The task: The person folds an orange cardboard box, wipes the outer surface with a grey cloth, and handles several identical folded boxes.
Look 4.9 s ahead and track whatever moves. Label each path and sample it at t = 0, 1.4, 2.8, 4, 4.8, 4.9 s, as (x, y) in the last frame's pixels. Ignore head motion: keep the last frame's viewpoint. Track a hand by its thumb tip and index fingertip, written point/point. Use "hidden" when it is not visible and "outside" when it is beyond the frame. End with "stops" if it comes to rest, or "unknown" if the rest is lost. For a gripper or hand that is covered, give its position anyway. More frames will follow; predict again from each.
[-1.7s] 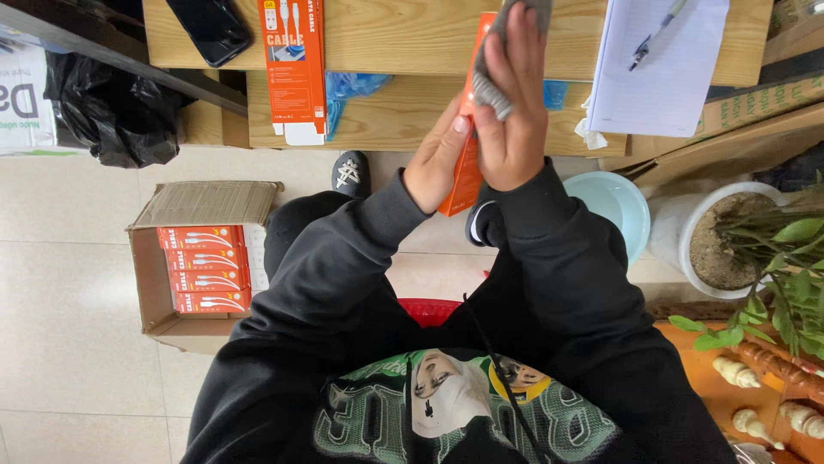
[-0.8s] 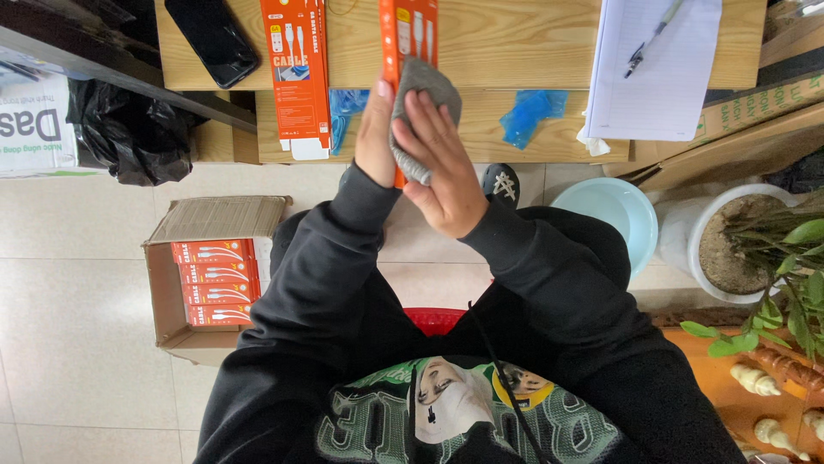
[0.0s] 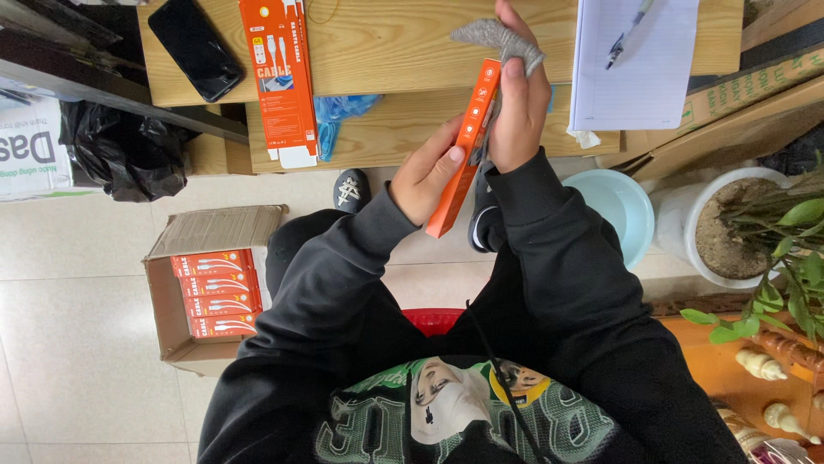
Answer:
assembled orange cable box: (465, 147) (359, 126) (337, 99) (308, 50) (413, 100) (430, 114)
grey cloth: (500, 54) (464, 100) (421, 108) (438, 119) (440, 70) (444, 55)
left hand: (459, 152)/(475, 118) (442, 132)/(394, 90) (351, 95)/(367, 68) (379, 93)/(334, 61) (419, 125)/(434, 81) (435, 131)/(461, 112)
right hand: (516, 66)/(508, 18) (507, 97)/(471, 69) (436, 181)/(413, 129) (508, 93)/(468, 74) (436, 146)/(424, 95) (453, 119)/(438, 72)

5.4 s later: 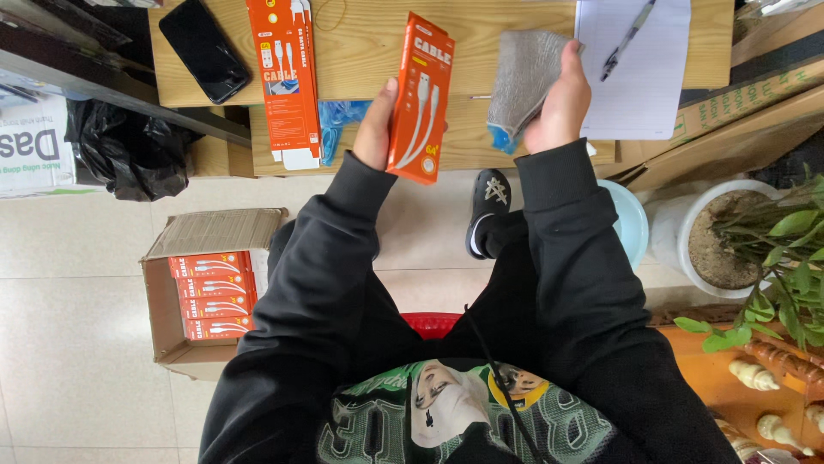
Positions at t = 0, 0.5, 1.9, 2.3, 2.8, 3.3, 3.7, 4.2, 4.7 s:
assembled orange cable box: (421, 99) (412, 96) (220, 49) (167, 122) (206, 283) stops
grey cloth: (528, 80) (517, 47) (519, 81) stops
stack of flat orange boxes: (286, 77) (286, 77) (286, 77) (286, 77) (355, 67) (308, 93) (300, 87) (398, 130) (381, 122)
left hand: (390, 88)/(434, 92) (401, 102)/(409, 96) (232, 70)/(164, 41) (216, 143)/(152, 112) (386, 126)/(338, 61) (316, 128)/(276, 90) (326, 132)/(276, 88) (400, 198)/(376, 143) (407, 186)/(399, 148)
right hand: (577, 50)/(555, 52) (582, 45)/(550, 26) (597, 269)/(591, 257) (557, 236)/(553, 224) (446, 196)/(434, 187) (424, 179)/(418, 164) (406, 196)/(403, 177) (417, 156)/(419, 129) (437, 140)/(442, 135)

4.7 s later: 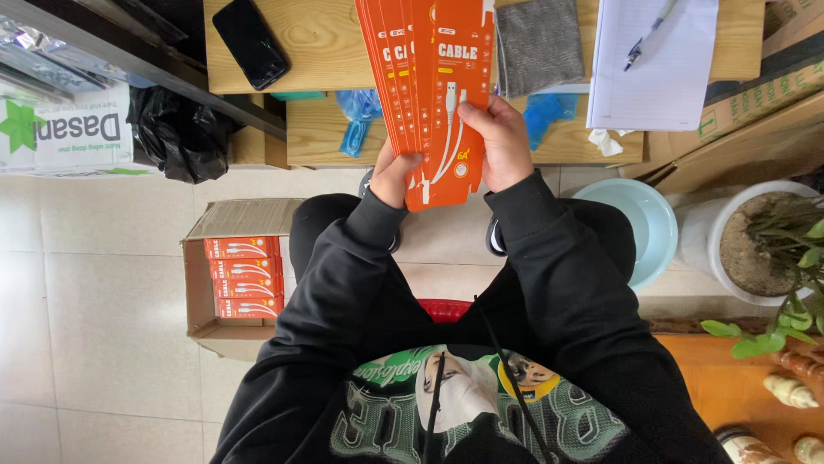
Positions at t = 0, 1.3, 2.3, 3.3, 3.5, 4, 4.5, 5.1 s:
stack of flat orange boxes: (402, 84) (395, 82) (354, 86) (316, 69) (280, 68) stops
flat orange cable box: (453, 101) (470, 88) (469, 100) (451, 100) (428, 116) (402, 115) (409, 117) (386, 108)
left hand: (426, 158)/(420, 121) (403, 127)/(413, 119) (357, 106)/(355, 88) (346, 86)/(324, 66) (384, 92)/(440, 91) (361, 88)/(418, 75) (361, 92)/(424, 80) (327, 88)/(393, 61)
right hand: (455, 107)/(461, 105) (469, 100)/(474, 93) (477, 107)/(469, 100) (458, 116)/(452, 113) (443, 132)/(432, 125) (412, 157)/(426, 122) (423, 152)/(437, 129) (437, 139)/(449, 107)

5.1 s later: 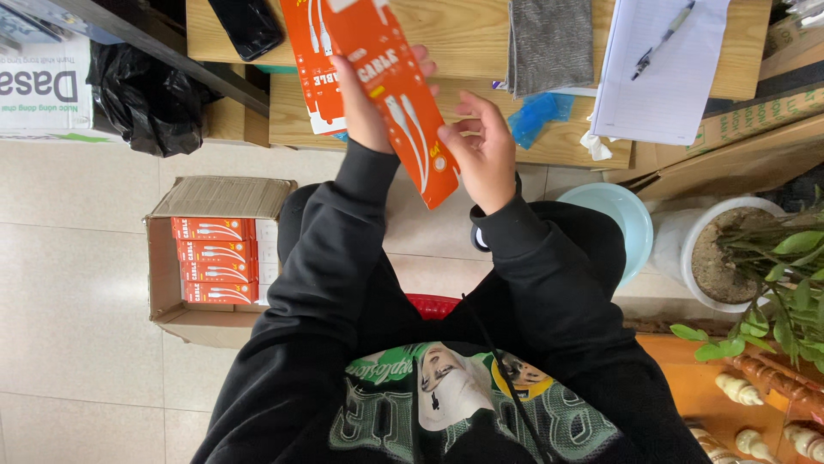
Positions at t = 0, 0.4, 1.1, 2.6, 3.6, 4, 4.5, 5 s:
flat orange cable box: (394, 97) (354, 81) (378, 62) (368, 62) (351, 66) (399, 90) (400, 94) (414, 86)
left hand: (333, 69)/(405, 46) (265, 81)/(328, 24) (383, 62)/(388, 61) (386, 76)/(389, 37) (372, 70)/(370, 31) (435, 104)/(432, 62) (431, 119)/(433, 68) (385, 87)/(436, 66)
right hand: (445, 134)/(460, 102) (439, 148)/(444, 146) (449, 136)/(450, 142) (413, 169)/(432, 106) (429, 173)/(422, 161) (419, 164)/(448, 99) (429, 156)/(437, 115) (442, 138)/(437, 114)

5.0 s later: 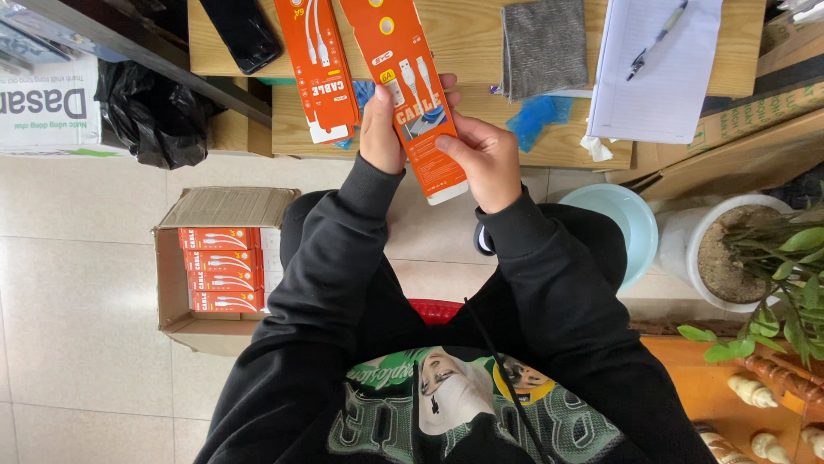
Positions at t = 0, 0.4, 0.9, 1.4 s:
flat orange cable box: (408, 93) (422, 97) (438, 100) (472, 128)
left hand: (379, 95)/(429, 73) (409, 97)/(425, 91) (421, 92)/(445, 106) (460, 128)/(471, 128)
right hand: (437, 143)/(432, 119) (444, 138)/(441, 131) (455, 125)/(455, 133) (508, 100)/(495, 107)

